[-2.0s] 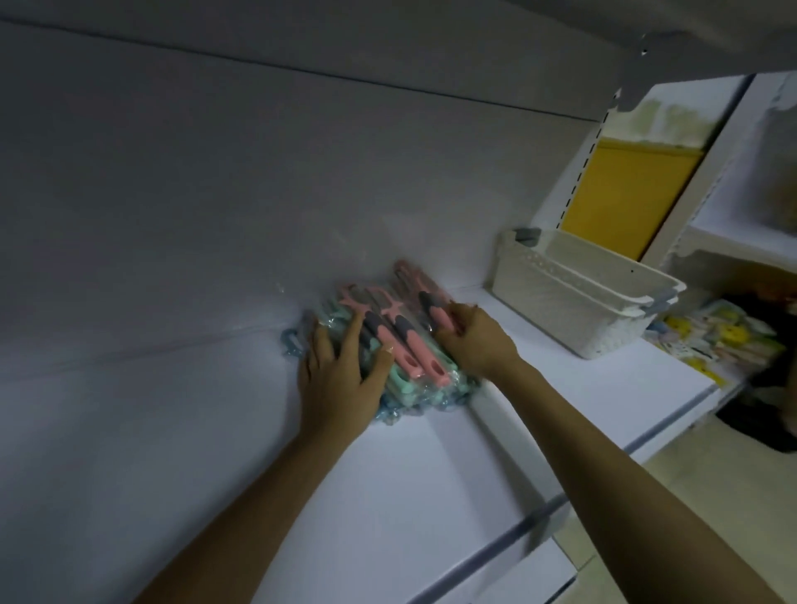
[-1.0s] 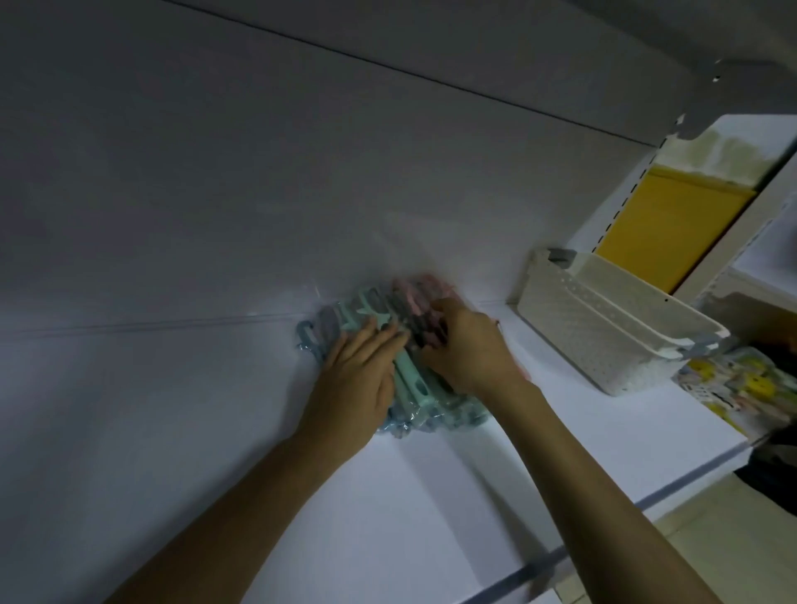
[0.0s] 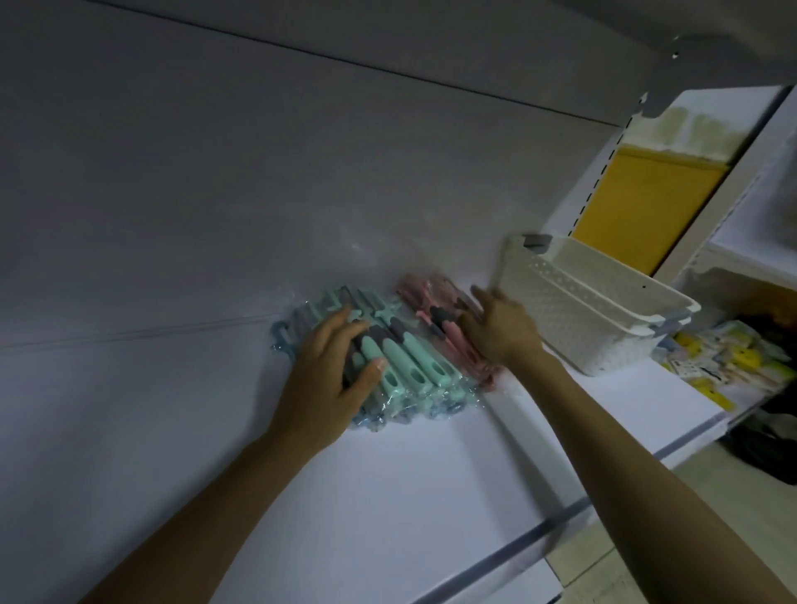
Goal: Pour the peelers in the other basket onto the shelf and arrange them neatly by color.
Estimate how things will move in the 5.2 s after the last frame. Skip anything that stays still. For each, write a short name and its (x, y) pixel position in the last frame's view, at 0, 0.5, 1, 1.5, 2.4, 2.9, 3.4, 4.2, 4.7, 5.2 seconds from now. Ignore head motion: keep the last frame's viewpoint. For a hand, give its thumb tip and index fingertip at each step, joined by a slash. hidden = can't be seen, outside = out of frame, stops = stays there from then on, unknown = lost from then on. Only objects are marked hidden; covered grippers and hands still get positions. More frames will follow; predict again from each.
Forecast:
bunch of mint green peelers: (392, 351) (378, 350) (398, 345) (392, 313) (125, 289) (158, 352) (141, 363) (94, 347) (61, 395) (75, 413)
left hand: (376, 355)/(368, 329) (335, 360)/(350, 348) (365, 376)/(365, 379) (359, 372)/(360, 350) (225, 324)/(216, 275) (235, 396)/(217, 329) (166, 345)/(164, 312) (131, 347)/(144, 298) (71, 264)/(130, 307) (71, 346)/(61, 335)
right hand: (462, 309)/(471, 288) (365, 368)/(402, 317) (410, 322)/(426, 325) (394, 342)/(417, 307) (157, 381)/(179, 301) (163, 375)/(173, 330) (156, 384)/(189, 337) (177, 332)/(164, 301) (84, 276)/(61, 310) (73, 360)/(85, 341)

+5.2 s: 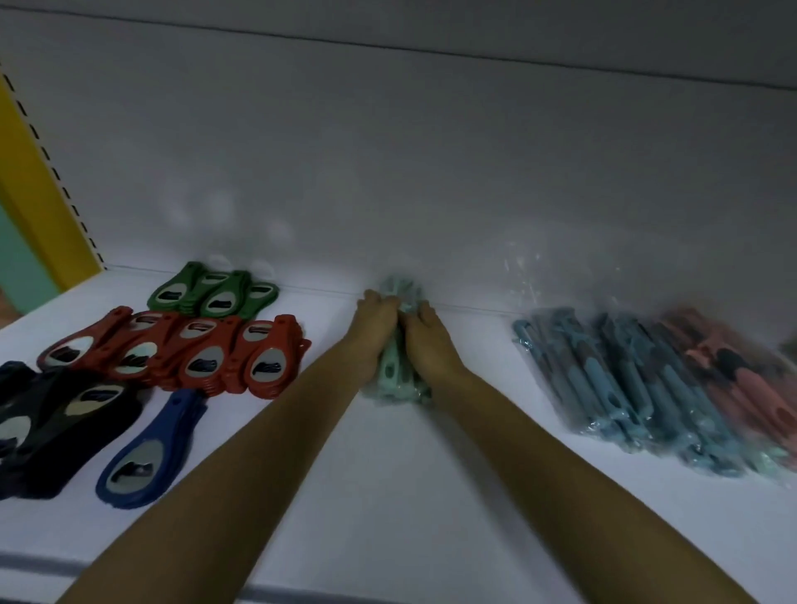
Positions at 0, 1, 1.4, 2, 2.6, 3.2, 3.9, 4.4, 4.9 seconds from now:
bunch of pink peelers: (741, 380) (741, 380) (741, 380) (741, 380) (741, 380) (741, 380) (741, 380) (773, 381) (765, 381)
bunch of mint green peelers: (398, 349) (401, 344) (418, 343) (426, 333) (419, 333) (412, 360) (394, 351) stops
pair of mint green peelers: (760, 456) (760, 456) (760, 456) (760, 456) (760, 456) (760, 456) hidden hidden (763, 429)
left hand: (397, 303)/(384, 294) (400, 315)/(393, 283) (412, 325)/(408, 307) (328, 284)/(323, 256) (300, 382)/(297, 322) (367, 350)/(359, 258) (718, 416)/(733, 370) (699, 428)/(710, 396) (746, 426)/(742, 422)
right hand: (401, 312)/(401, 301) (419, 330)/(417, 310) (454, 347)/(453, 325) (339, 331)/(319, 331) (323, 344)/(297, 342) (373, 311)/(366, 285) (735, 434)/(701, 432) outside outside

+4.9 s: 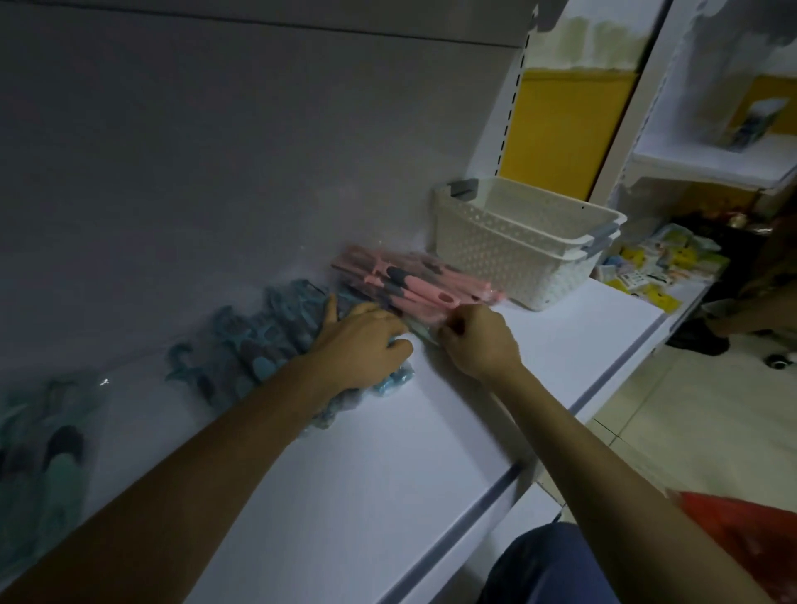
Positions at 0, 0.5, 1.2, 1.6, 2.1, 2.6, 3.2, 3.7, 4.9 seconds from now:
bunch of mint green peelers: (40, 471) (40, 471) (40, 471) (40, 471) (40, 471) (21, 469) (13, 478) (8, 474) outside
bunch of blue peelers: (284, 351) (284, 351) (284, 351) (284, 351) (284, 351) (284, 351) (284, 351) (284, 351) (314, 354)
pair of mint green peelers: (418, 329) (385, 298) (300, 279) (216, 293) outside (6, 491) hidden hidden hidden
left hand: (403, 337)/(406, 331) (416, 278)/(399, 287) (327, 326)/(323, 304) (256, 327)/(272, 308) outside outside outside outside (286, 303)/(220, 314)
right hand: (442, 324)/(447, 340) (426, 302)/(416, 315) (331, 275)/(321, 296) (215, 299)/(211, 314) (1, 415)/(30, 428) (26, 424)/(27, 425) outside/(6, 439) outside (311, 301)/(354, 319)

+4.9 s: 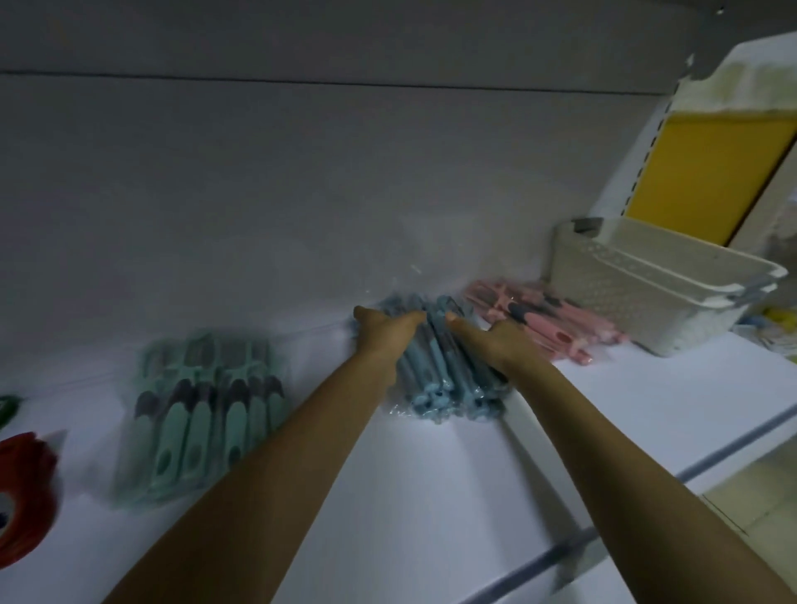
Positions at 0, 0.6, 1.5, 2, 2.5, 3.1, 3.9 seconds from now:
bunch of blue peelers: (442, 357) (422, 364) (430, 351) (420, 343) (412, 338) (393, 366) (384, 364)
left hand: (422, 310)/(363, 312) (400, 316)/(384, 339) (443, 380)/(422, 308) (410, 347)/(404, 325) (396, 318)/(392, 313) (395, 354)/(378, 330) (447, 389)/(416, 333)
right hand: (445, 311)/(473, 334) (413, 330)/(424, 347) (444, 391)/(432, 324) (422, 357)/(428, 320) (408, 348)/(422, 308) (421, 331)/(421, 316) (435, 328)/(422, 338)

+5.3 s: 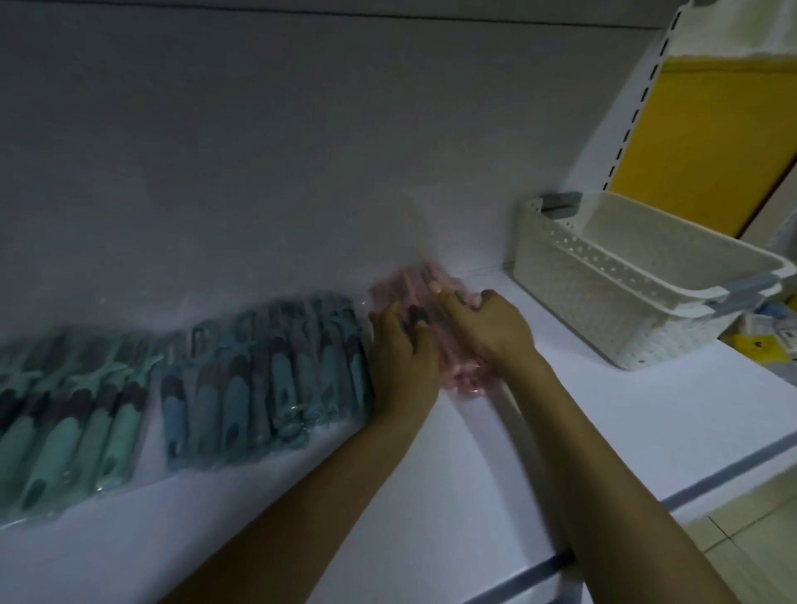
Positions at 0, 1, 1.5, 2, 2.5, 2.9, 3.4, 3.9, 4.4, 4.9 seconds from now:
bunch of pink peelers: (433, 326) (389, 449) (389, 437) (366, 425) (374, 401) (366, 404) (408, 400) (390, 408) (398, 388) (376, 419)
left hand: (416, 319)/(410, 301) (445, 397)/(421, 322) (441, 386)/(430, 330) (441, 378)/(428, 335) (437, 373)/(421, 342) (425, 386)/(420, 346) (430, 376)/(425, 349) (429, 348)/(438, 324) (420, 337)/(415, 322) (418, 366)/(417, 356)
right hand: (438, 287)/(466, 319) (408, 436)/(443, 324) (424, 398)/(423, 340) (429, 379)/(412, 338) (406, 383)/(431, 341) (485, 329)/(481, 322) (468, 314)/(459, 322) (414, 370)/(424, 333) (427, 335)/(470, 310) (418, 361)/(423, 349)

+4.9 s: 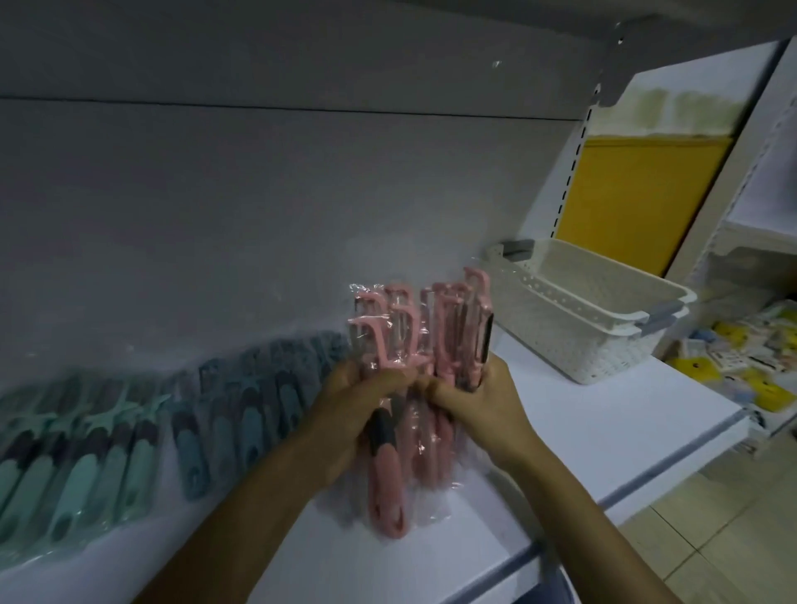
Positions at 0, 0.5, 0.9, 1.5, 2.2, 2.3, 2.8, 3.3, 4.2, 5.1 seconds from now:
bunch of pink peelers: (417, 392) (401, 382) (437, 374) (467, 344) (449, 368) (440, 367) (440, 359) (430, 369) (428, 350) (425, 348)
left hand: (421, 378)/(419, 372) (403, 331)/(389, 328) (445, 360)/(413, 303) (480, 388)/(424, 299) (461, 413)/(457, 363) (464, 391)/(442, 332) (449, 340)/(414, 293) (436, 336)/(430, 321) (489, 403)/(465, 337) (478, 387)/(468, 351)
right hand: (417, 378)/(421, 368) (401, 390)/(411, 360) (429, 352)/(409, 336) (434, 389)/(437, 323) (437, 363)/(435, 312) (439, 316)/(430, 304) (440, 315)/(442, 304) (460, 334)/(439, 331) (491, 346)/(472, 336) (457, 314)/(463, 327)

